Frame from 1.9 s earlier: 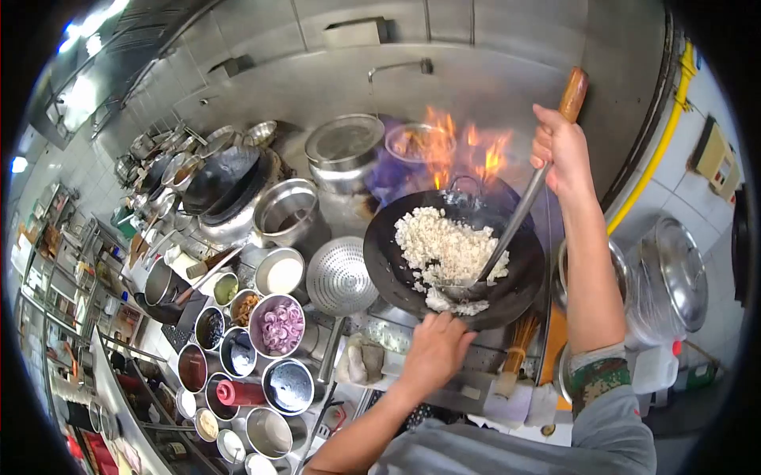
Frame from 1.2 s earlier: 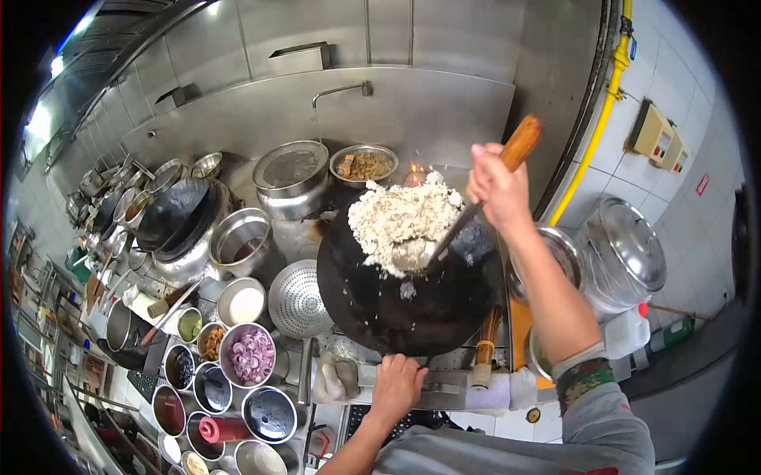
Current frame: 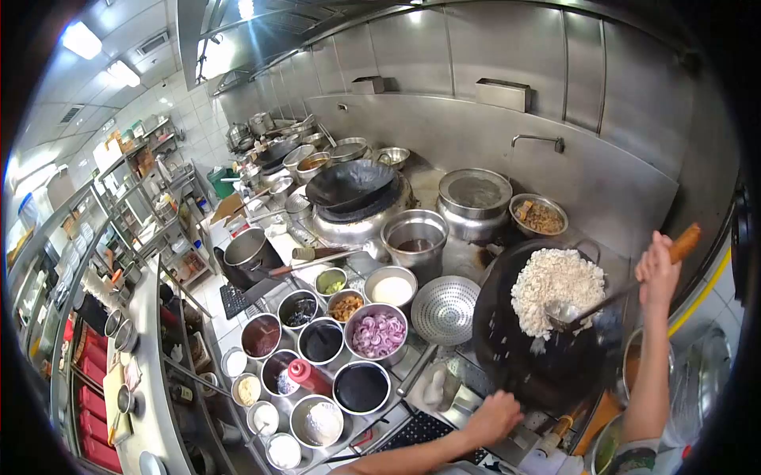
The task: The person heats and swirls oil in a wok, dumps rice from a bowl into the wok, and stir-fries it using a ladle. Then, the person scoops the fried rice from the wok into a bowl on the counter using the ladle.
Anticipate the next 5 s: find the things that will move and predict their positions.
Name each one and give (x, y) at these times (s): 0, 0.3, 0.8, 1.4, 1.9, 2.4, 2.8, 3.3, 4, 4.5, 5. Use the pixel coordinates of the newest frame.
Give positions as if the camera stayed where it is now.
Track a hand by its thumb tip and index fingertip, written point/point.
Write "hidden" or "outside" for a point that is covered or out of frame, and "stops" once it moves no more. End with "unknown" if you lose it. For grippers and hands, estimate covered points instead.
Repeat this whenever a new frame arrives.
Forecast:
black wok: (547, 327) (556, 303) (565, 301) (568, 316) (561, 305) (565, 300) (572, 303) (579, 337) (561, 303) (565, 307) (565, 323)
metal ladle with wooden handle: (618, 293) (603, 291) (614, 290) (623, 287) (602, 291) (618, 293) (610, 275) (645, 279) (628, 288) (622, 274) (622, 285)
left hand: (522, 412)/(516, 406) (535, 384)/(529, 382) (546, 365)/(545, 355) (559, 372)/(550, 370) (536, 388)/(530, 385) (545, 363)/(544, 353) (547, 368)/(544, 357) (528, 419)/(529, 414) (544, 363)/(540, 356) (542, 374)/(536, 370) (555, 387)/(547, 381)
right hand: (656, 230)/(656, 243) (621, 231)/(625, 246) (636, 252)/(637, 270) (647, 213)/(650, 230) (617, 235)/(618, 256) (647, 254)/(645, 278) (630, 227)/(633, 247) (649, 230)/(644, 247) (652, 245)/(653, 270) (643, 208)/(648, 227) (645, 221)/(648, 239)

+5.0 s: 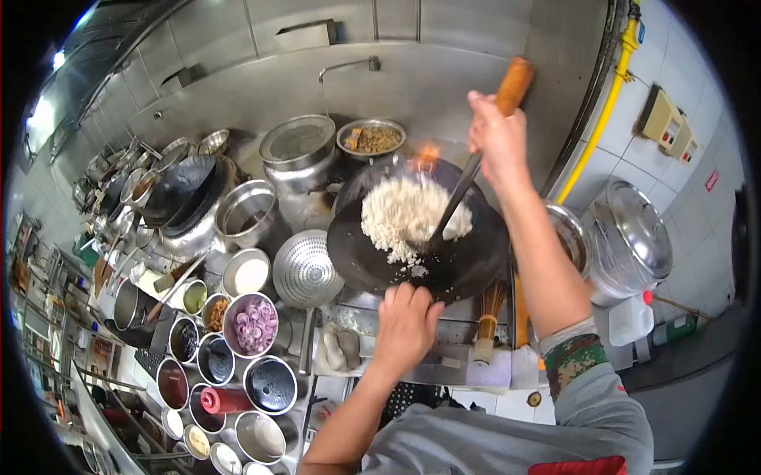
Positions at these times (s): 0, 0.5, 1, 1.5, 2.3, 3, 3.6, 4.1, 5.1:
black wok: (417, 237) (412, 216) (419, 207) (425, 229) (428, 210) (421, 225) (412, 238) (418, 210) (415, 220)
metal ladle with wooden handle: (468, 173) (491, 142) (448, 173) (473, 160) (499, 164) (471, 170) (465, 173) stops
left hand: (441, 308)/(428, 306) (421, 290)/(412, 287) (432, 282)/(421, 261) (418, 332)/(414, 331) (430, 288)/(423, 277) (444, 289)/(435, 289) (427, 329)/(418, 326) (422, 291)/(415, 271) (439, 300)/(431, 297)
right hand: (472, 94)/(483, 112) (508, 61)/(522, 92) (460, 122)/(468, 139) (454, 110)/(456, 131) (501, 118)/(512, 143) (467, 94)/(475, 109) (468, 116)/(486, 135) (477, 130)/(490, 151) (457, 99)/(469, 118)

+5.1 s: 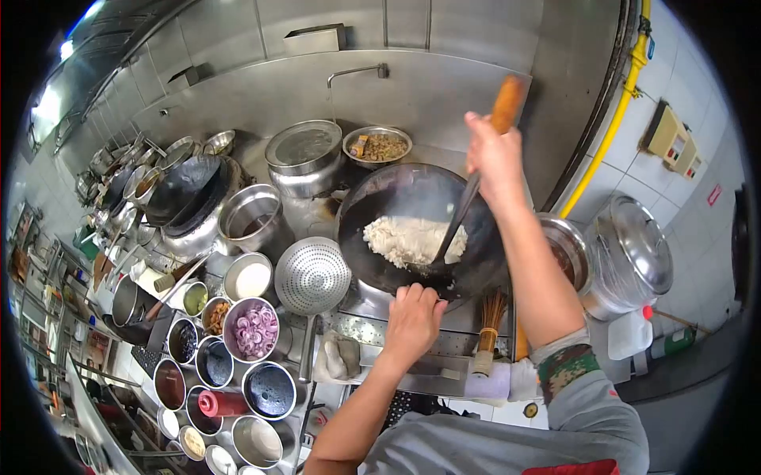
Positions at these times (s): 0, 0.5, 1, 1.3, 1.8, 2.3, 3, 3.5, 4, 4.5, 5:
black wok: (421, 233) (422, 225) (426, 226) (429, 239) (421, 232) (419, 225) (429, 239) (422, 231) (423, 224) (430, 227) (425, 254)
metal ladle with wooden handle: (470, 190) (504, 159) (453, 181) (481, 181) (453, 195) (483, 174) (477, 185) (457, 192) (485, 175) (464, 170) (485, 188)
left hand: (442, 313)/(434, 310) (429, 300)/(424, 292) (430, 298)/(422, 285) (452, 302)/(442, 302) (433, 316)/(424, 315) (423, 296)/(416, 290) (447, 306)/(438, 304) (432, 315)/(426, 313) (430, 295)/(422, 291) (434, 305)/(425, 299) (445, 342)/(436, 340)
right hand: (469, 113)/(480, 134) (539, 99)/(544, 127) (469, 121)/(478, 140) (478, 102)/(490, 119) (445, 126)/(456, 144) (520, 119)/(524, 144) (474, 99)/(490, 117) (450, 123)/(462, 144) (517, 122)/(522, 149) (469, 99)/(480, 115) (498, 119)/(509, 136)

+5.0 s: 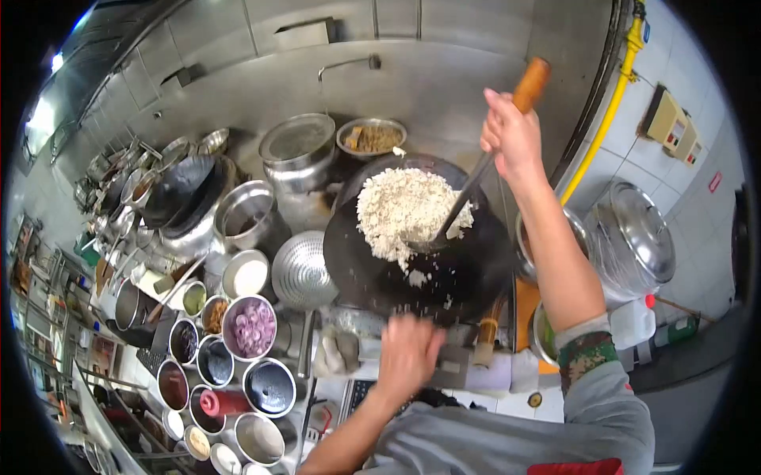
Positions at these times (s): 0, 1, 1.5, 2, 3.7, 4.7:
black wok: (417, 246) (420, 210) (415, 221) (418, 233) (406, 219) (414, 252)
metal ladle with wooden handle: (476, 177) (468, 157) (467, 177) (459, 176) (465, 231) (496, 263)
left hand: (441, 335)/(431, 334) (425, 296)/(417, 273) (432, 318)/(425, 317) (428, 333)/(420, 331) (418, 315)/(406, 291) (432, 325)/(429, 323)
right hand: (487, 104)/(499, 122) (482, 112)/(492, 132) (468, 102)/(479, 120) (451, 119)/(468, 143) (537, 266)/(525, 253) (559, 297)/(545, 269)

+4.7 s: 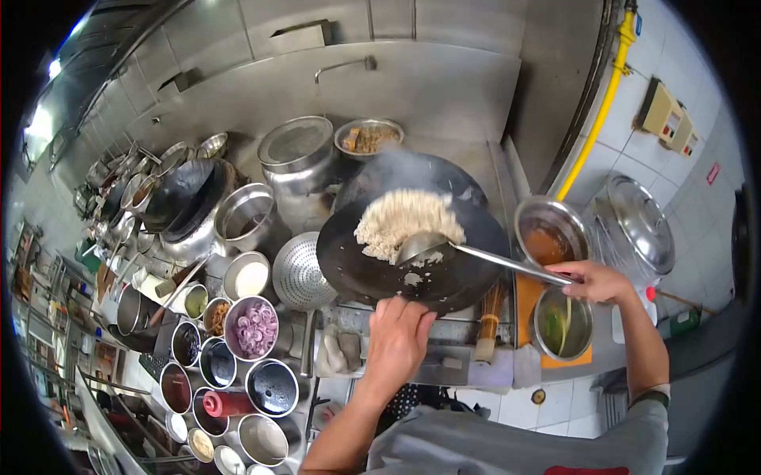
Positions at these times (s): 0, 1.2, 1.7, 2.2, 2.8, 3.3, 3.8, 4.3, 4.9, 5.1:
black wok: (413, 247) (403, 233) (401, 223) (407, 209) (414, 239) (410, 240) (407, 211) (414, 220) (405, 211) (403, 206)
metal ladle with wooden handle: (495, 258) (478, 256) (495, 220) (492, 242) (489, 250) (495, 238) (473, 240) (485, 243) (473, 244) (481, 238)
left hand: (432, 319)/(429, 318) (419, 307)/(411, 304) (419, 298)/(412, 297) (413, 287)/(405, 276) (425, 338)/(420, 339) (425, 339)/(418, 337) (418, 292)/(412, 279) (431, 296)/(425, 296) (419, 284)/(412, 279) (410, 289)/(403, 272)
right hand: (559, 290)/(544, 263) (533, 298)/(520, 271) (533, 274)/(525, 253) (520, 261)/(511, 257) (550, 282)/(534, 260) (536, 290)/(530, 263) (502, 275)/(496, 263) (545, 270)/(526, 249) (503, 267)/(497, 259) (505, 261)/(499, 255)

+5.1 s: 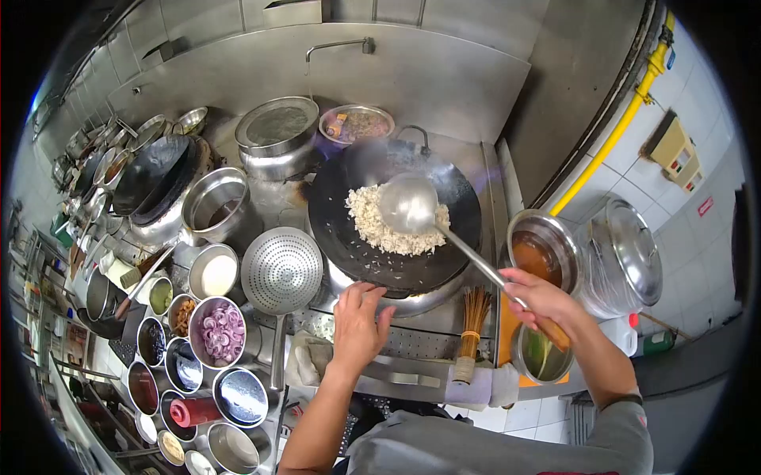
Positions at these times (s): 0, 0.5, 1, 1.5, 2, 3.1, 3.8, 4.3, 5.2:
black wok: (394, 215) (395, 222) (397, 255) (395, 234) (397, 221) (405, 222) (401, 225) (389, 219) (398, 233)
metal ladle with wooden handle: (476, 256) (468, 242) (494, 277) (497, 251) (471, 261) (469, 254) (478, 278) (478, 244) (471, 274)
grey-white cloth: (309, 357) (309, 357) (309, 357) (309, 357) (313, 356) (386, 306) (386, 312) (384, 299) (396, 318)
left hand: (393, 309)/(387, 290) (405, 315)/(395, 309) (420, 362)/(413, 357) (411, 327)/(402, 320) (304, 359)/(287, 347) (386, 291)/(400, 294) (388, 301)/(395, 303) (385, 286)/(390, 287) (395, 312)/(400, 317)
right hand: (500, 286)/(492, 276) (519, 283)/(510, 257) (559, 320)/(548, 294) (536, 331)/(529, 301) (492, 289)/(484, 281) (519, 303)/(511, 279) (546, 322)/(536, 298) (519, 309)/(500, 299) (532, 318)/(522, 293)

